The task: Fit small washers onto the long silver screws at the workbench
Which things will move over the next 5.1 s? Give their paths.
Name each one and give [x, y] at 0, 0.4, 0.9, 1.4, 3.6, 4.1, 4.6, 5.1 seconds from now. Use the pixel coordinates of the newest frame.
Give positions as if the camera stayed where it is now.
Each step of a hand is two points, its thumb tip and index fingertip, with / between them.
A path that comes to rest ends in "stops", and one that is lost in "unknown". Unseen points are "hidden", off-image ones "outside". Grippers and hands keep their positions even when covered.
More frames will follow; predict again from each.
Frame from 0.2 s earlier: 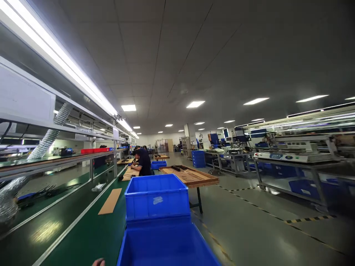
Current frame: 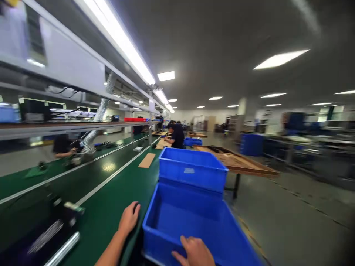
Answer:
left hand: [139, 206]/[141, 205] outside/[125, 259] outside unknown

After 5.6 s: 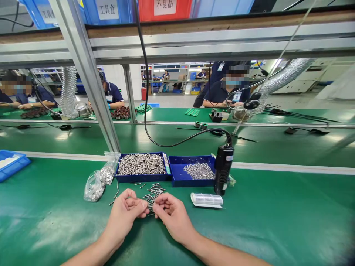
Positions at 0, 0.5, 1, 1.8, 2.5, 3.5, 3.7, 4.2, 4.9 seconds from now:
left hand: [148, 201]/[136, 199] [138, 191]/[128, 190] [114, 173]/[107, 175] [118, 176]/[114, 178] [128, 184]/[122, 181] [127, 188]/[127, 182] [126, 188]/[126, 181] [101, 177]/[105, 170] [88, 189]/[93, 180]
right hand: [153, 206]/[155, 205] [154, 207]/[151, 202] [151, 196]/[147, 193] [137, 194]/[134, 193] [139, 186]/[139, 189] [136, 187]/[137, 183] [134, 189]/[137, 182] [137, 198]/[139, 200] [129, 228]/[132, 223]

